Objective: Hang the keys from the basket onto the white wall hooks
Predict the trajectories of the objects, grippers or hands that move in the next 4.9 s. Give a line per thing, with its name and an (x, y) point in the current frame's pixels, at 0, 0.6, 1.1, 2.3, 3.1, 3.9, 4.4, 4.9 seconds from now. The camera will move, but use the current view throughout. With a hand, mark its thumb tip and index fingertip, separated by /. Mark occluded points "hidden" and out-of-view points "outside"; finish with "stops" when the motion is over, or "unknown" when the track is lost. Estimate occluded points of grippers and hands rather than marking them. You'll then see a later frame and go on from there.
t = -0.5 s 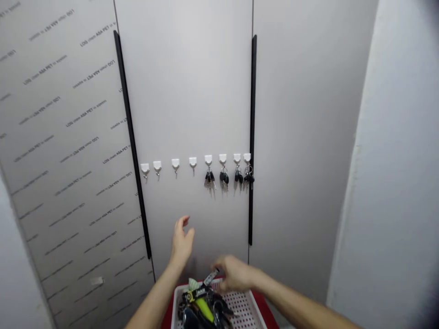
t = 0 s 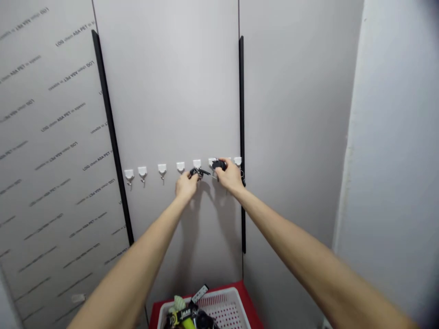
ring of several black keys: (219, 165) (211, 170) (220, 183) hidden hidden hidden hidden hidden
ring of wide black-headed keys: (229, 182) (229, 182) (229, 182) (229, 182) (231, 152) hidden hidden hidden
ring of black-headed keys: (240, 180) (240, 180) (240, 180) (240, 180) (240, 162) hidden hidden hidden
left hand: (198, 174)/(197, 177) (197, 161)/(196, 165) (198, 174)/(195, 179) (208, 298)/(205, 306) (231, 155)/(232, 161) (182, 264)/(185, 290) (171, 243)/(176, 280) (169, 312)/(169, 315)
right hand: (216, 170)/(215, 162) (210, 171)/(206, 164) (221, 185)/(216, 178) (225, 297)/(211, 280) (241, 151)/(239, 152) (212, 253)/(214, 282) (198, 236)/(200, 269) (181, 322)/outside

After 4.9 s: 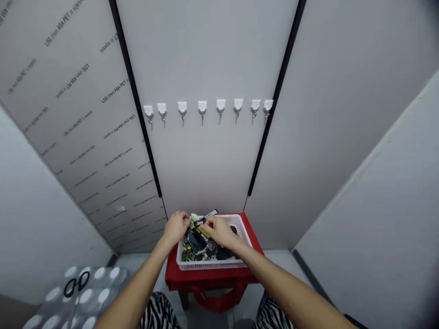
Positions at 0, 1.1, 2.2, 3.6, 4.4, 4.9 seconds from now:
black key fob with braided strap: (196, 240) (192, 209) (153, 157) (156, 152) stops
keychain with green charms and black strap: (202, 228) (202, 228) (202, 228) (201, 233) (209, 222) (197, 202)
left hand: (191, 219)/(191, 221) (190, 199)/(188, 193) (151, 136)/(146, 138) (194, 231)/(196, 218) (205, 209)/(205, 202) (192, 176)/(194, 171)
right hand: (201, 224)/(207, 232) (210, 214)/(208, 212) (146, 128)/(148, 124) (212, 235)/(209, 227) (212, 205)/(208, 198) (189, 165)/(189, 166)

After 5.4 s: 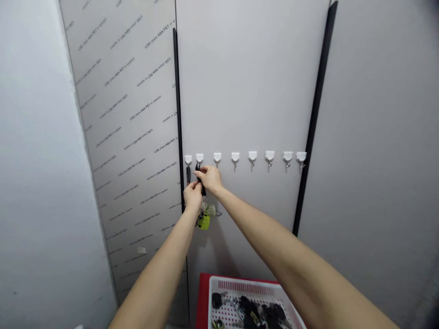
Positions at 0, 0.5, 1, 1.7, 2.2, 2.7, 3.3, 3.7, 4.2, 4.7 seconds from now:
silver and black keys on metal clip: hidden hidden hidden (244, 304) (246, 306) (247, 284) (218, 200) (216, 187) stops
left hand: (201, 183)/(202, 180) (197, 196)/(197, 190) (237, 305)/(242, 294) (239, 293)/(236, 297) (242, 293)/(242, 293) (256, 291)/(253, 278) (222, 189)/(222, 188) (218, 174)/(219, 175) (224, 258)/(224, 253) (252, 325)/(252, 321)
right hand: (194, 171)/(197, 171) (201, 183)/(204, 183) (262, 310)/(257, 307) (260, 324)/(252, 307) (257, 325)/(250, 304) (248, 277)/(249, 282) (221, 185)/(223, 180) (218, 170)/(218, 171) (251, 261)/(249, 261) (270, 317)/(259, 310)

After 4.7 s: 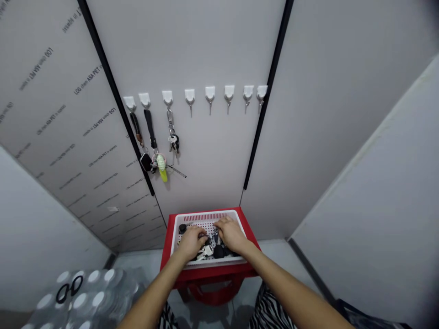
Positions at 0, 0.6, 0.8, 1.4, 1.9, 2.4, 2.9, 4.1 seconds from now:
black-headed keys on metal clip: hidden hidden (215, 231) (196, 170) (192, 130) (192, 135) stops
left hand: (206, 238)/(207, 236) (195, 232)/(200, 230) (196, 230)/(200, 227) (196, 177)/(195, 174) (191, 135)/(189, 134) (193, 213)/(195, 204) (196, 235)/(200, 231) (208, 209)/(211, 211)
right hand: (220, 230)/(213, 228) (214, 236)/(214, 234) (215, 225)/(215, 227) (192, 160)/(191, 165) (190, 115)/(187, 120) (213, 193)/(210, 194) (219, 231)/(215, 227) (215, 195)/(213, 192)

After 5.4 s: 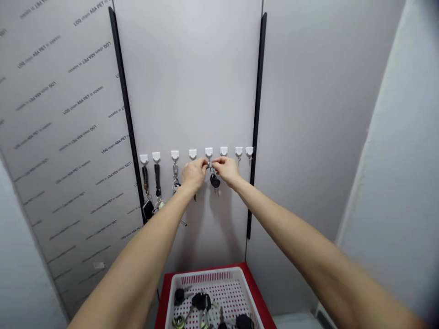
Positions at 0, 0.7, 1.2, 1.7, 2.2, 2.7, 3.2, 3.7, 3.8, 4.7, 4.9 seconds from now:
ring of several black keys: (202, 302) (202, 302) (203, 301) (210, 290) (219, 241) (225, 166) (224, 171) stops
ring of wide black-headed keys: hidden hidden hidden hidden hidden hidden outside outside outside (215, 313) (214, 308)
left hand: (207, 166)/(206, 165) (193, 257)/(197, 254) (199, 307)/(200, 298) (205, 291)/(210, 287) (215, 246)/(218, 237) (222, 176)/(223, 164) (212, 257)/(216, 244) outside/(222, 317) outside/(226, 319) (209, 313)/(212, 310) (207, 312)/(212, 305)
right hand: (213, 164)/(211, 163) (216, 248)/(210, 246) (213, 302)/(205, 299) (213, 285)/(205, 283) (225, 236)/(226, 239) (229, 161)/(229, 163) (234, 218)/(229, 214) outside/(231, 324) outside/(231, 325) (221, 326)/(224, 321) (226, 313)/(224, 315)

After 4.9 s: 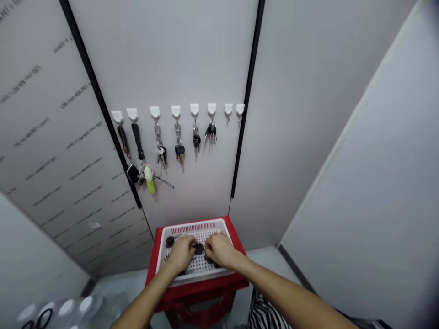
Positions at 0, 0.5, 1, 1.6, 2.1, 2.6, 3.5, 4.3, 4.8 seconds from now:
black key fob with braided strap: (130, 161) (130, 161) (130, 161) (130, 161) (130, 161) (130, 161) (130, 161) (130, 161) (125, 153)
ring of wide black-headed keys: (199, 248) (221, 158) (227, 132) stops
ring of black-headed keys: (224, 256) (224, 256) (224, 256) (221, 258) (211, 244) (228, 190) (238, 135) stops
left hand: (193, 251)/(197, 246) (219, 171)/(221, 160) (226, 149)/(230, 136) (205, 257)/(211, 250) (211, 252)/(214, 242) (223, 197)/(222, 187) (211, 174)/(211, 164) (153, 158)/(128, 138) (130, 154)/(134, 157)
right hand: (208, 250)/(207, 252) (226, 151)/(225, 156) (232, 123)/(231, 126) (226, 262)/(222, 259) (217, 237)/(216, 240) (232, 179)/(233, 181) (240, 151)/(236, 149) (168, 160)/(171, 137) (157, 140)/(157, 146)

